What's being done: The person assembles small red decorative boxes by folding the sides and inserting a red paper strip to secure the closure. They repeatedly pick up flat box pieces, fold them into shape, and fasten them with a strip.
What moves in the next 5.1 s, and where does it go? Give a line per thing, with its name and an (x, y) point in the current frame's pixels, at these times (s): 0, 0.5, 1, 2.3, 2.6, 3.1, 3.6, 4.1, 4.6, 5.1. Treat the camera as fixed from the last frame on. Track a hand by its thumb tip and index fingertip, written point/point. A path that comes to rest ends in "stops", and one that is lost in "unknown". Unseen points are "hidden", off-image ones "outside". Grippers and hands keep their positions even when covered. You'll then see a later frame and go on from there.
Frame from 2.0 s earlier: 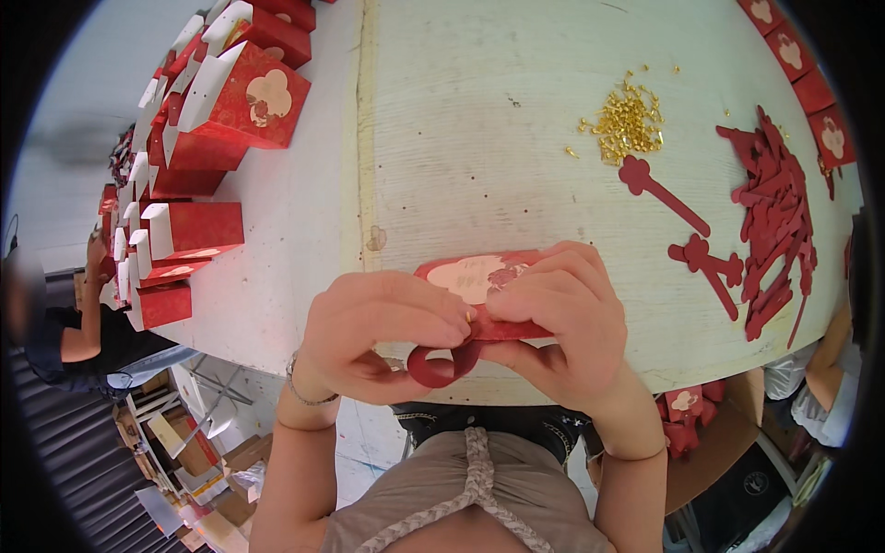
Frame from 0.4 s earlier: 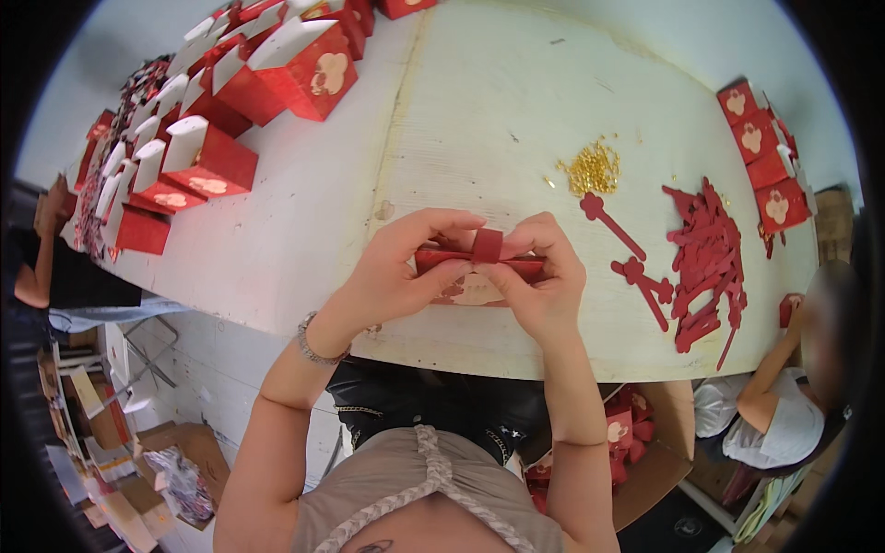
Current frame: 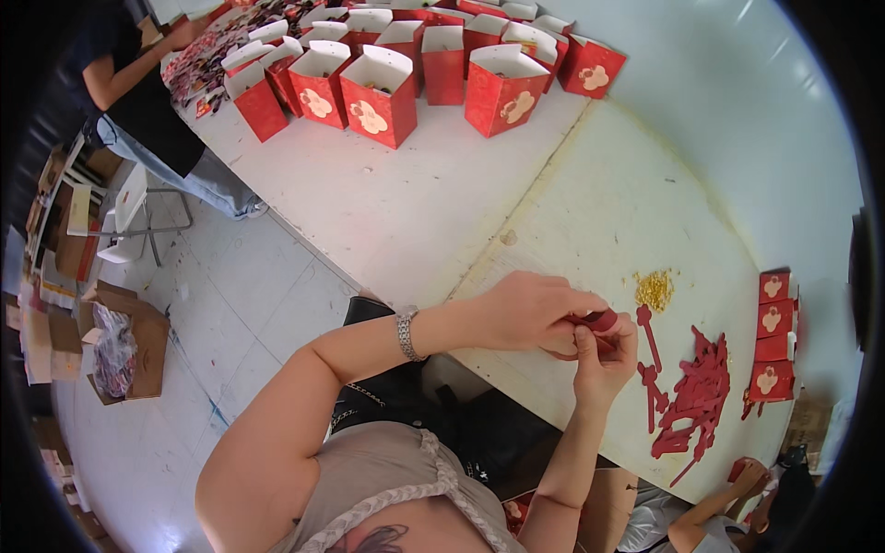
red gift box with looped strap: (588, 329) (578, 506) hidden hidden hidden hidden hidden hidden hidden hidden
red gift box with flower emblem: (379, 101) (387, 99) (561, 294) (550, 338) (555, 338) (583, 315) (564, 297) (558, 301) (549, 306) (554, 319)
red strip with flower-shaped end: (650, 337) (650, 337) (650, 337) (650, 337) (650, 337) (650, 337) (649, 326) (683, 287) (591, 242) (564, 295)
left hand: (574, 330)/(596, 312) (390, 124)/(390, 98) (554, 298)/(549, 224) (572, 289)/(581, 276) (579, 287)/(582, 296) (589, 270)/(597, 250) (587, 254)/(590, 244) (582, 256)/(588, 253) (568, 263)/(575, 236) (566, 286)/(570, 278)
right hand: (577, 328)/(593, 331) (621, 473)/(638, 452) (556, 332)/(596, 316) (599, 310)/(602, 290) (595, 325)/(595, 326) (603, 328)/(613, 316) (645, 321)/(658, 313) (660, 309)/(669, 298) (625, 280)/(627, 263) (618, 315)/(623, 310)

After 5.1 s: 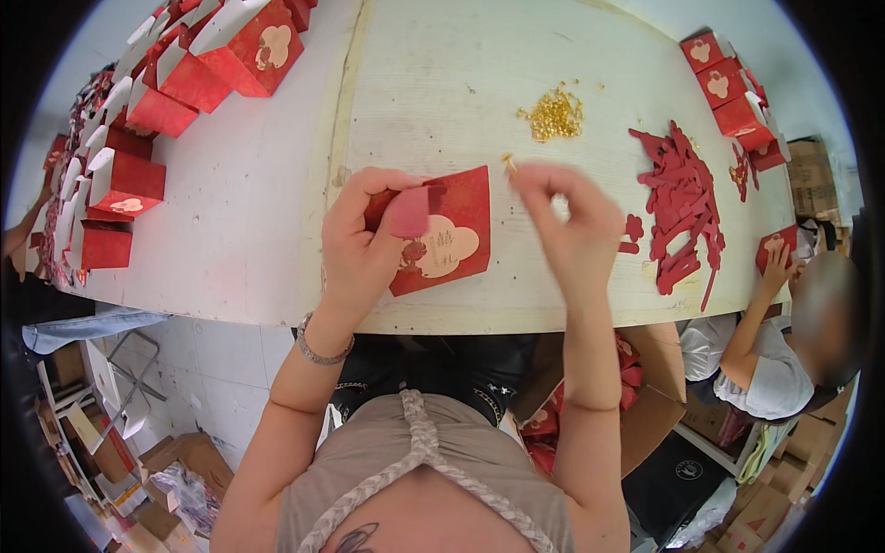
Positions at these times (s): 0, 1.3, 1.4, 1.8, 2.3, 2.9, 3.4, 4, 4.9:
red gift box with flower emblem: (437, 232) (445, 265) (454, 269) (457, 270) (455, 223) (442, 220) (431, 232) (432, 236) (438, 246)
red strip with flower-shaped end: (409, 212) hidden hidden hidden (423, 185) (395, 192) (378, 229) (391, 258) (431, 269)
left hand: (411, 196)/(411, 183) (441, 180)/(443, 167) (449, 188)/(453, 175) (459, 183)/(465, 171) (438, 174)/(436, 155) (414, 169)/(411, 155) (391, 186)/(393, 177) (395, 206)/(400, 197) (403, 208)/(411, 201)
right hand: (510, 182)/(513, 173) (425, 325)/(424, 312) (445, 313)/(446, 306) (414, 357)/(417, 358) (409, 346)/(411, 345) (396, 355)/(395, 348) (411, 378)/(405, 375) (466, 278)/(479, 275) (443, 248)/(456, 240)

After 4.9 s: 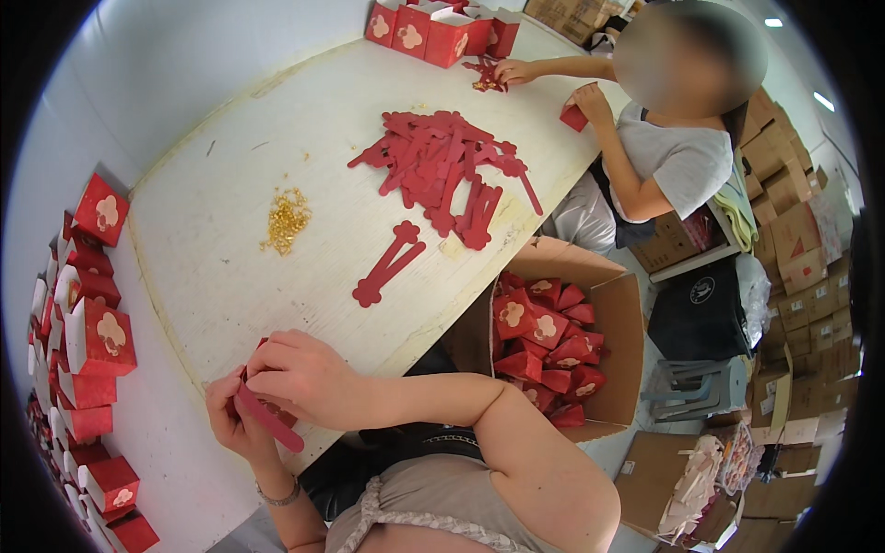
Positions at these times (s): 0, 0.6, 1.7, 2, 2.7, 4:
red gift box with flower emblem: (270, 394) (271, 402) (272, 384) (279, 388) (272, 394) (295, 352)
red strip with flower-shaped end: (267, 416) (258, 430) (262, 415) (257, 417) (220, 418) (312, 432)
left hand: (240, 387)/(237, 380) (244, 385)/(240, 378) (239, 386)/(234, 375) (235, 384)/(229, 379) (220, 380)/(215, 371) (298, 383)/(282, 378)
right hand: (267, 396)/(262, 389) (270, 387)/(265, 384) (265, 388)/(265, 387) (261, 384)/(262, 385) (250, 380)/(254, 376) (322, 378)/(308, 385)

